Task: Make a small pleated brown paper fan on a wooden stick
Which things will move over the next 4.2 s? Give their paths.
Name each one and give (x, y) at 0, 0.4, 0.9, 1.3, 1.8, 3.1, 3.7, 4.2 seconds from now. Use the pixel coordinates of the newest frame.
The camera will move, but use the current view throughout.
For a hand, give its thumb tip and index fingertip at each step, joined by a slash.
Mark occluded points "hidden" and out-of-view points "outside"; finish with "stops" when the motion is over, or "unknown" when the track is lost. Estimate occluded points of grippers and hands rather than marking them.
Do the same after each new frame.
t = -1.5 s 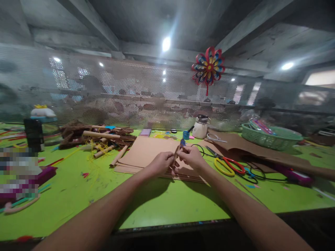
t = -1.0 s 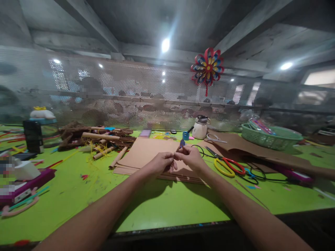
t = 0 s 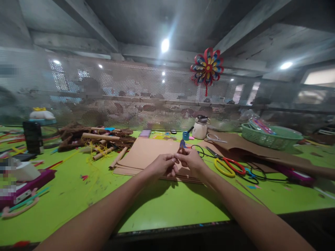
folded brown paper strip: (177, 155) (177, 156) (178, 157) (177, 157) (179, 154) (181, 151) (176, 147) (177, 147)
left hand: (179, 159)/(178, 164) (180, 159)/(180, 164) (180, 160)/(179, 165) (179, 160)/(179, 166) (179, 159)/(180, 164) (177, 156)/(183, 162) (176, 155)/(176, 157) (176, 155)/(176, 157)
right hand: (175, 155)/(180, 157) (178, 150)/(183, 157) (180, 148)/(185, 154) (179, 149)/(184, 156) (176, 154)/(180, 157) (182, 151)/(184, 152) (187, 143)/(182, 146) (185, 145)/(183, 149)

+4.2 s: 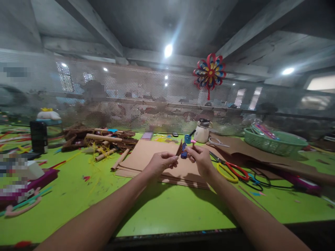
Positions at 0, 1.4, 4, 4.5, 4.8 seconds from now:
folded brown paper strip: (180, 150) (177, 161) stops
left hand: (179, 158)/(178, 160) (177, 164)/(172, 168) unknown
right hand: (188, 148)/(186, 152) (179, 165)/(176, 161) (176, 170)/(175, 166) stops

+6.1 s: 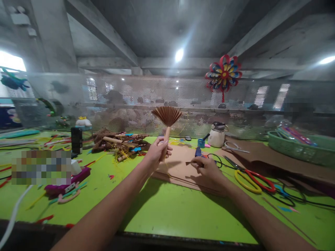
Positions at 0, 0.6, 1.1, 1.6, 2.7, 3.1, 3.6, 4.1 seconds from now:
folded brown paper strip: (191, 162) (187, 166) (186, 168) stops
pleated brown paper fan on a stick: (167, 131) (175, 147) (174, 144) (177, 146) (177, 145) (176, 146) (173, 145) (174, 145)
left hand: (169, 141)/(167, 141) (173, 158)/(171, 165) (170, 156)/(173, 159) (173, 161)/(174, 160) (174, 162)/(171, 163) (176, 161)/(173, 162) (172, 159)/(171, 161) (172, 159)/(172, 161)
right hand: (194, 164)/(190, 165) (190, 169)/(187, 169) (190, 170)/(186, 171) (189, 171)/(185, 171) (188, 171)/(186, 175) stops

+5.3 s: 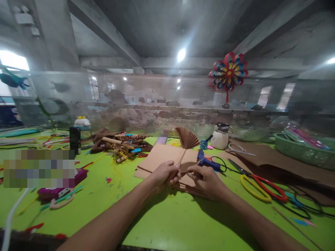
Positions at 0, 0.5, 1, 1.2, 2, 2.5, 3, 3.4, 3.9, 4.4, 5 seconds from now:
folded brown paper strip: (186, 173) (188, 170) (192, 166) (188, 162) (192, 157) (195, 158) (196, 157) (198, 156) (197, 158) (195, 159) (190, 156)
pleated brown paper fan on a stick: (184, 151) (187, 151) (190, 147) (184, 145) (183, 143) (186, 145) (190, 146) (189, 145) (196, 148) (198, 149) (195, 150)
left hand: (181, 168)/(179, 169) (185, 162)/(186, 169) (193, 166)/(191, 166) (188, 163)/(186, 162) (185, 159)/(187, 158) (181, 161)/(187, 162) (188, 164)/(193, 166) (194, 166)/(191, 161) (193, 175)/(196, 167) (197, 168)/(196, 172) (192, 167)/(195, 169)
right hand: (192, 175)/(186, 174) (193, 174)/(185, 171) (195, 172)/(186, 167) (195, 169)/(190, 159) (190, 161)/(192, 165) (193, 161)/(196, 164) (195, 159)/(196, 162) (201, 156)/(196, 156) (197, 157)/(193, 158) (196, 160)/(192, 160) (197, 156)/(194, 152)

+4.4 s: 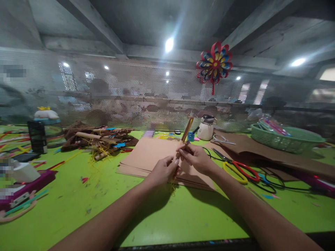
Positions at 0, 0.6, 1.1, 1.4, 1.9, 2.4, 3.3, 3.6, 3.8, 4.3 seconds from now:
pleated brown paper fan on a stick: (183, 141) (180, 142) (185, 138) (187, 140) (171, 139) (162, 135) (169, 137) (170, 138) (170, 140) (167, 136)
left hand: (182, 160)/(182, 164) (177, 159)/(180, 161) (179, 159)/(182, 161) (181, 162)/(182, 166) (173, 158)/(176, 161) (175, 158)/(173, 158) (177, 160)/(176, 164) (176, 161)/(174, 166) (174, 164)/(172, 168) (174, 161)/(173, 164)
right hand: (181, 152)/(177, 152) (182, 148)/(180, 144) (180, 151)/(177, 148) (179, 152)/(181, 151) (181, 152)/(183, 152) (177, 152)/(180, 158) (176, 154)/(180, 159) (176, 159)/(177, 163) (176, 163)/(176, 167) (178, 160)/(176, 160)

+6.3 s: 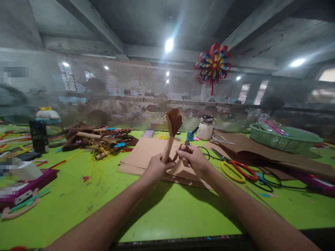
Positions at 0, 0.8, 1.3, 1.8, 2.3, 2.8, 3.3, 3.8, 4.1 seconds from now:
folded brown paper strip: (177, 153) (180, 155) (187, 154) (184, 156) (183, 154) (182, 148) (182, 148) (175, 155) (173, 159)
left hand: (177, 164)/(172, 163) (177, 158)/(179, 161) (176, 158)/(173, 160) (175, 159)/(173, 162) (181, 162)/(180, 163) (178, 159)/(173, 165) (178, 161)/(172, 165) (173, 162)/(170, 164) (173, 164)/(169, 164)
right hand: (178, 152)/(181, 155) (179, 152)/(183, 156) (181, 150)/(181, 149) (183, 148)/(179, 151) (183, 145)/(173, 146) (176, 155)/(179, 159) (175, 153)/(181, 159) (174, 161)/(172, 164) (174, 164)/(170, 168)

